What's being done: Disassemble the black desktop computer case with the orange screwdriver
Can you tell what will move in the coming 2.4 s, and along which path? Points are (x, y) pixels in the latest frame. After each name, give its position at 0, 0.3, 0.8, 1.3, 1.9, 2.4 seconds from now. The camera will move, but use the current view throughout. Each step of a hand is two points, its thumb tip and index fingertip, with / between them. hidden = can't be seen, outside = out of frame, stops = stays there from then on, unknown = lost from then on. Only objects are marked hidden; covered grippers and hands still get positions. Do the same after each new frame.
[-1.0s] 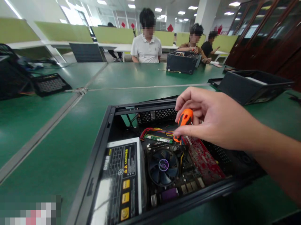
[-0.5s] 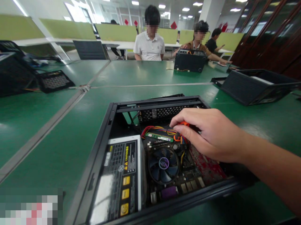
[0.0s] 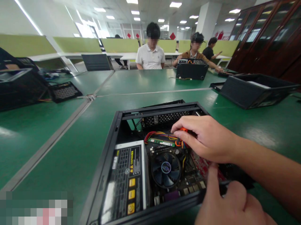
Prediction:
orange and black screwdriver: (182, 136) (180, 140) (175, 141) (180, 161) (179, 163) (181, 172)
left hand: (261, 212)/(248, 211) (269, 216)/(250, 220) (270, 217)/(254, 221) (265, 216)/(263, 216) (270, 217)/(264, 223) unknown
right hand: (178, 134)/(173, 136) (174, 146)/(171, 139) (177, 142)/(162, 128) (186, 162)/(169, 159) (186, 163)/(169, 160) (190, 184)/(169, 172)

